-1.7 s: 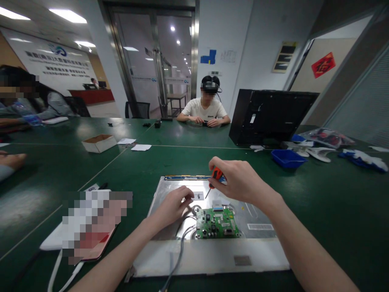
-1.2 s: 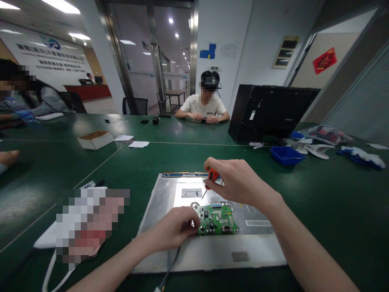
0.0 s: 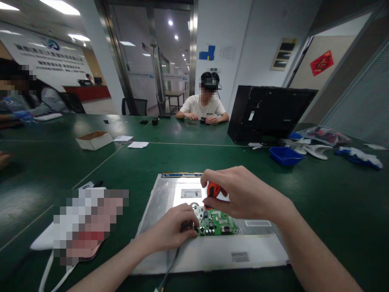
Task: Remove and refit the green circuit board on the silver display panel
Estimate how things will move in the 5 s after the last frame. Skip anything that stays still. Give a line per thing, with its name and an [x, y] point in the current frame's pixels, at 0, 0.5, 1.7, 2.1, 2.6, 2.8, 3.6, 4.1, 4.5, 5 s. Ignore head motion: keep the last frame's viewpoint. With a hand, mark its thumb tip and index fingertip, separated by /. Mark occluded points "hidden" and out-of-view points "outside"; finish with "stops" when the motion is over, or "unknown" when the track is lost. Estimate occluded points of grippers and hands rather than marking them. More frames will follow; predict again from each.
orange and black screwdriver: [212, 191] [203, 201] [200, 207] [199, 208] [198, 208] [198, 209] [202, 212] stops
right hand: [209, 201]/[206, 191] [201, 210]/[198, 202] [200, 216]/[199, 210] [199, 217]/[199, 212] [197, 218]/[199, 210] [195, 217]/[198, 211] [200, 218]/[203, 216] [198, 217]/[203, 215] [199, 217]/[201, 215] [202, 215]/[202, 214]

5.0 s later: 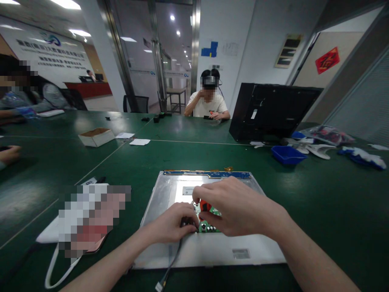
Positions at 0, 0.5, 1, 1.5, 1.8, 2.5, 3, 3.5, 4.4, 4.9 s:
orange and black screwdriver: [205, 207] [204, 209] [203, 210] [210, 201] [220, 184] [209, 197] [204, 199] [204, 204] [203, 210] [203, 211]
right hand: [205, 213]/[205, 211] [204, 218]/[205, 214] [203, 220]/[203, 215] [205, 208]/[209, 205] [216, 191]/[218, 184] [208, 206]/[206, 198] [204, 208]/[203, 202] [206, 212]/[204, 208] [199, 216]/[202, 214] [200, 214]/[203, 213]

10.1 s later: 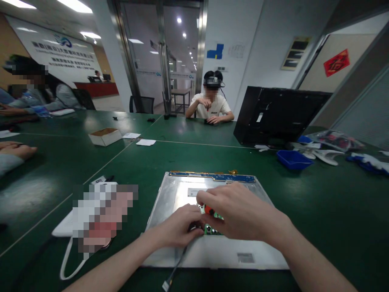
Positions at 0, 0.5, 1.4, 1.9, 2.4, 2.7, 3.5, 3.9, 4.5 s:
orange and black screwdriver: [209, 211] [208, 210] [210, 209] [209, 210] [210, 208] [214, 206] [217, 203] [210, 206] [211, 209]
right hand: [206, 214]/[208, 212] [208, 216]/[208, 213] [209, 215]/[208, 212] [206, 215]/[208, 211] [211, 214]/[209, 212] [214, 211]/[214, 209] [215, 209]/[213, 203] [211, 215]/[209, 209] [207, 216]/[212, 213]

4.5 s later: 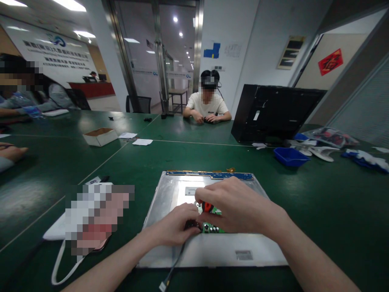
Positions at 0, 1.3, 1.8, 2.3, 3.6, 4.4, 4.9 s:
orange and black screwdriver: [207, 207] [208, 208] [209, 209] [209, 208] [273, 227] [254, 230] [250, 206]
silver display panel with green circuit board: [211, 219] [211, 219] [211, 219] [211, 219] [208, 219] [200, 221] [201, 220]
left hand: [198, 232]/[201, 231] [198, 231]/[202, 231] [200, 231]/[202, 231] [198, 230]/[200, 231] [180, 208]/[182, 191] [182, 195]/[186, 189] [189, 190]/[191, 194]
right hand: [204, 215]/[208, 211] [209, 215]/[208, 211] [208, 216]/[210, 214] [205, 214]/[211, 212] [271, 233]/[270, 224] [254, 240]/[250, 229] [253, 212]/[247, 205]

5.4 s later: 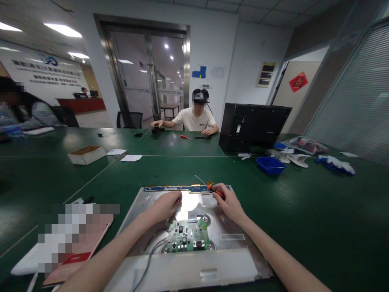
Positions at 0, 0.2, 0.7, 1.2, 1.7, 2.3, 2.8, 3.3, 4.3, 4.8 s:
orange and black screwdriver: [214, 190] [214, 192] [217, 191] [218, 190] [216, 193] [219, 191] [220, 192] [224, 188] [208, 190] [208, 193]
small screw: hidden hidden [199, 205] [205, 214] [205, 216] [206, 218] stops
left hand: [179, 202]/[180, 204] [178, 202]/[179, 204] [196, 205]/[196, 207] [204, 213]/[205, 215] [205, 216]/[207, 215] [205, 219]/[207, 219] [206, 220]/[208, 220] [206, 222]/[208, 221] [204, 221]/[207, 220] [203, 221]/[206, 221]
right hand: [214, 192]/[212, 190] [215, 196]/[213, 193] [217, 193]/[215, 191] [217, 194]/[216, 190] [216, 195]/[214, 191] [217, 193]/[217, 191] [216, 194]/[219, 191] [222, 189]/[227, 183] [206, 198]/[203, 188] [206, 199]/[204, 193]

